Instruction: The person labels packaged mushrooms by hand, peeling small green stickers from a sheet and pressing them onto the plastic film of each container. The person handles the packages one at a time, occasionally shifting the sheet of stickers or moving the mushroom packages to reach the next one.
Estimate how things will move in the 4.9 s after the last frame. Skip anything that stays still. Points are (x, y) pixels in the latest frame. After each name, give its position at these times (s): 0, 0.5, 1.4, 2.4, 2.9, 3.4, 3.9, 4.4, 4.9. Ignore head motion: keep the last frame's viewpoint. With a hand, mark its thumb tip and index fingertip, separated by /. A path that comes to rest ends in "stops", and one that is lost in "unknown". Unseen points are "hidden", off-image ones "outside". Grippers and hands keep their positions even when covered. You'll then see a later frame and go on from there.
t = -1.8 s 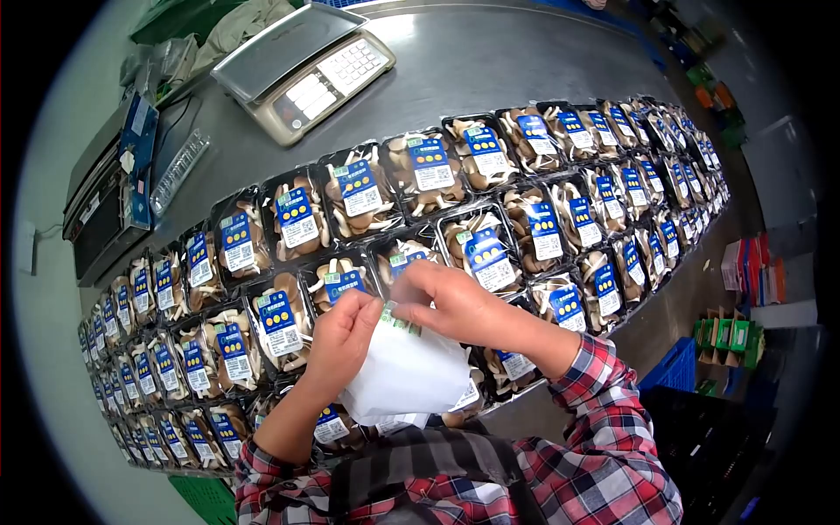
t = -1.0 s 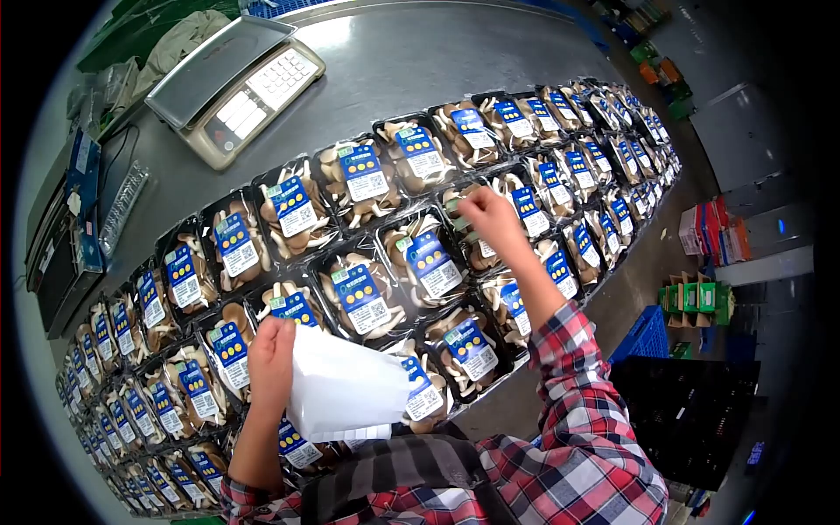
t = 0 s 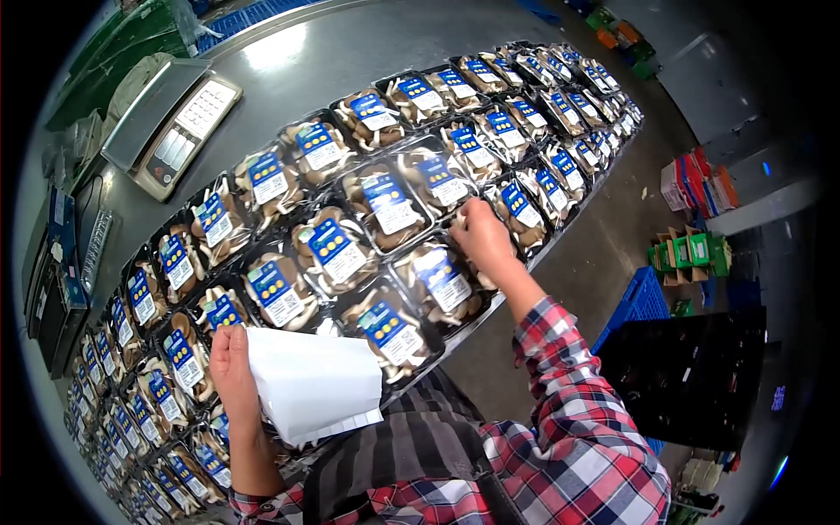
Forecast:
white sheet of green stickers: (312, 381) (432, 332) (408, 268) (426, 273) (419, 294) (397, 294) (384, 270) (376, 258) (390, 237)
left hand: (235, 328)/(247, 338) (345, 288)/(356, 301) (368, 320)/(363, 289) (349, 288)/(345, 283) (348, 278)/(345, 281) (334, 268)/(334, 287) (315, 260)/(319, 265) (304, 251)/(309, 258) (325, 228)/(329, 233)
right hand: (454, 228)/(467, 212) (492, 201)/(493, 186) (483, 247)/(477, 234) (469, 218)/(474, 214) (441, 237)/(436, 225) (434, 155)/(434, 163) (387, 107)/(394, 100) (377, 80)/(386, 66) (401, 77)/(393, 62)

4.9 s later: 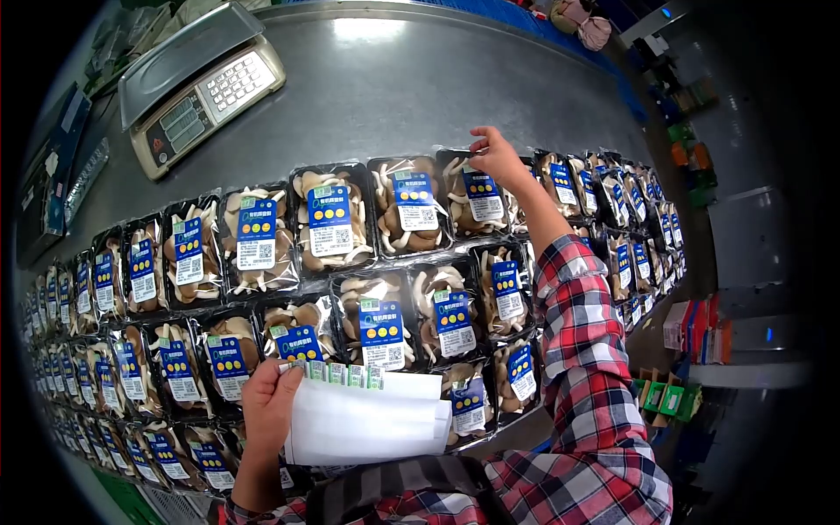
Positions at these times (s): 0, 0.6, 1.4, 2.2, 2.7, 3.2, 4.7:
white sheet of green stickers: (364, 413) (371, 416) (405, 440) (427, 473) (508, 450) (575, 418) (530, 376)
left hand: (296, 371)/(299, 376) (319, 373)/(318, 376) (366, 389)/(359, 401) (389, 428)/(386, 435) (479, 417)/(475, 424) (559, 379)/(546, 390) (486, 343)/(491, 340)
right hand: (472, 162)/(472, 136) (414, 327)/(407, 305) (509, 279)/(507, 281) (520, 355)/(532, 345) (558, 336)/(560, 322) (577, 387)/(576, 373) (533, 222)/(535, 228)

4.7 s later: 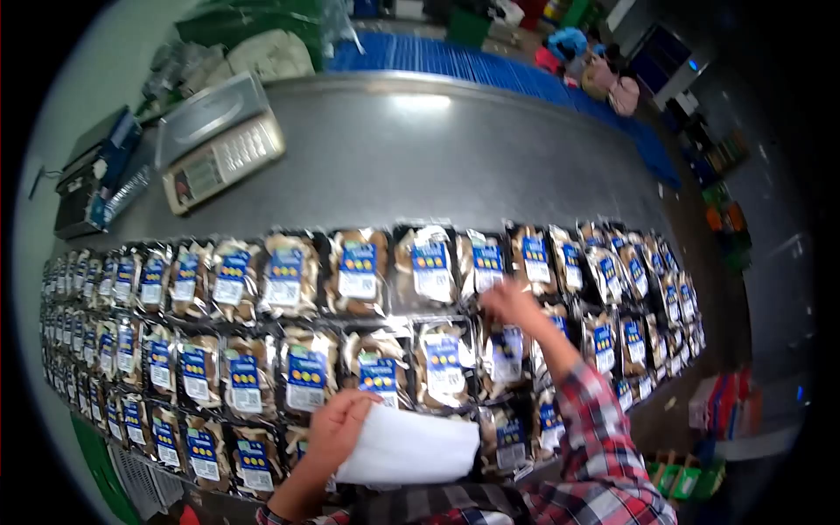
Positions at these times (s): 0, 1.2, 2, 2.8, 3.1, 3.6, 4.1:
white sheet of green stickers: (407, 446) (593, 425) (569, 432) (531, 477) (533, 474) (517, 462) (516, 445)
left hand: (363, 401)/(374, 402) (531, 467)/(531, 463) (511, 472)/(508, 437) (478, 455)/(473, 461) (498, 449)/(491, 453) (481, 428)/(473, 442) (470, 415)/(465, 426)
right hand: (481, 297)/(487, 303) (616, 442)/(614, 420) (615, 428)/(611, 417) (582, 433)/(577, 416) (570, 439)/(575, 433) (597, 327)/(601, 327) (611, 261)/(616, 252)

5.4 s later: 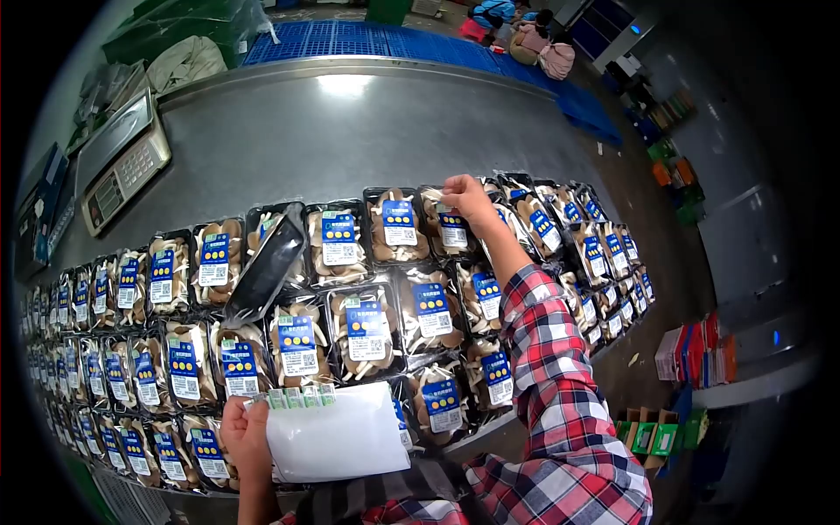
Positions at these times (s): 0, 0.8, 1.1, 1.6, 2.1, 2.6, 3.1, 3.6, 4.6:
white sheet of green stickers: (335, 430) (321, 395) (329, 404) (341, 425) (291, 434) (342, 457) (370, 471) (369, 461) (353, 423)
black mushroom tray with blue label: (268, 268) (304, 294) stops
left hand: (260, 403)/(257, 410) (266, 367)/(262, 372) (288, 369)/(282, 377) (293, 385)/(289, 391) (232, 391)/(230, 400) (305, 421)/(298, 431) (351, 426)/(340, 433) (338, 416)/(325, 433) (300, 379)/(295, 400)
right hand: (441, 197)/(445, 184) (400, 190)/(410, 176) (339, 358)/(331, 338) (419, 291)/(427, 293) (437, 363)/(450, 352) (384, 416)/(386, 395) (380, 447)/(389, 437) (489, 355)/(498, 345) (486, 249)/(491, 244)

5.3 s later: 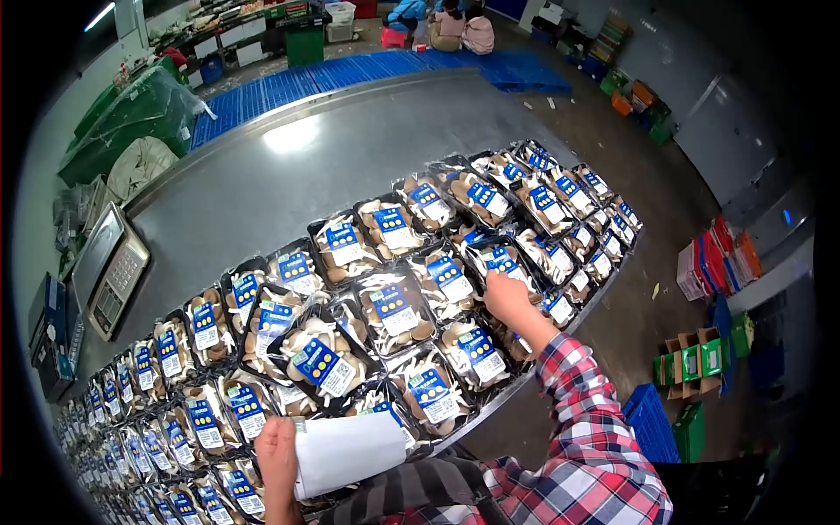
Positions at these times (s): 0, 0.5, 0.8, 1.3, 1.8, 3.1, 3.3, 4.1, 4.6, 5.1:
white sheet of green stickers: (348, 450) (351, 482) (328, 493) (423, 467) (451, 422) (446, 384) (428, 388) (422, 390) (437, 404) (431, 392)
black mushroom tray with blue label: (503, 266) (267, 273) (219, 366) stops
left hand: (288, 422)/(295, 435) (304, 458)/(307, 470) (270, 472)/(279, 462) (365, 427)/(371, 442) (395, 404)/(403, 424) (399, 424)/(379, 401) (367, 423)/(350, 403) (386, 426)/(377, 416) (388, 428)/(380, 418) (388, 427)/(392, 422)
right hand: (492, 293)/(494, 282) (279, 347)/(275, 339) (263, 483)/(272, 468) (397, 432)/(398, 422) (508, 311)/(514, 309) (491, 364)/(478, 344) (486, 362)/(473, 340) (473, 360)/(475, 353) (474, 364)/(475, 354) (475, 353)/(473, 344)

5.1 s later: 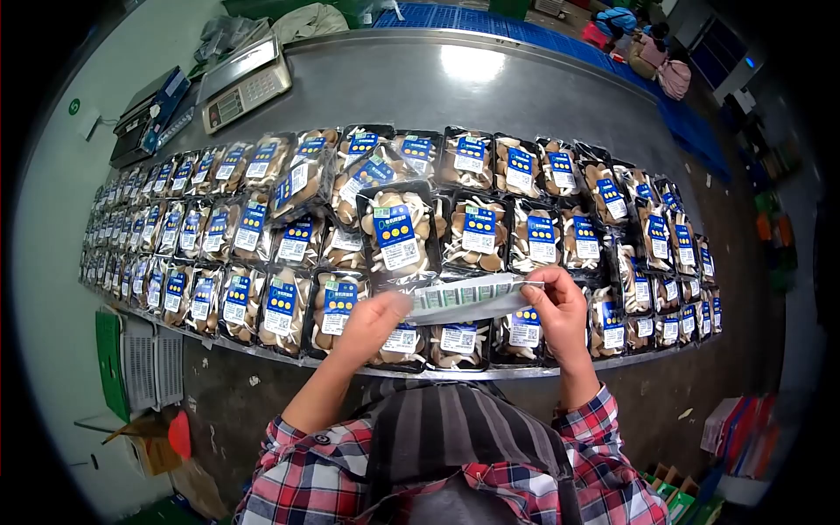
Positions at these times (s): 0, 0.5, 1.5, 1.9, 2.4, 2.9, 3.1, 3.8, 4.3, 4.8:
white sheet of green stickers: (466, 298) (454, 301) (445, 313) (445, 328) (463, 303) (469, 321) (461, 303) (459, 284) (457, 289) (440, 311)
left hand: (406, 303)/(412, 306) (403, 303)/(409, 292) (397, 293)/(395, 279) (392, 299)/(389, 278) (398, 311)/(402, 279) (402, 310)/(411, 282) (405, 294)/(400, 256) (398, 299)/(385, 251) (390, 284)/(384, 283) (381, 281)/(377, 276)
right hand: (527, 289)/(531, 280) (517, 293)/(520, 290) (501, 296)/(503, 274) (541, 265)/(493, 285) (546, 268)/(500, 266) (534, 285)/(529, 264) (543, 271)/(552, 255) (529, 289)/(527, 265) (534, 283)/(539, 284) (508, 295)/(502, 261)

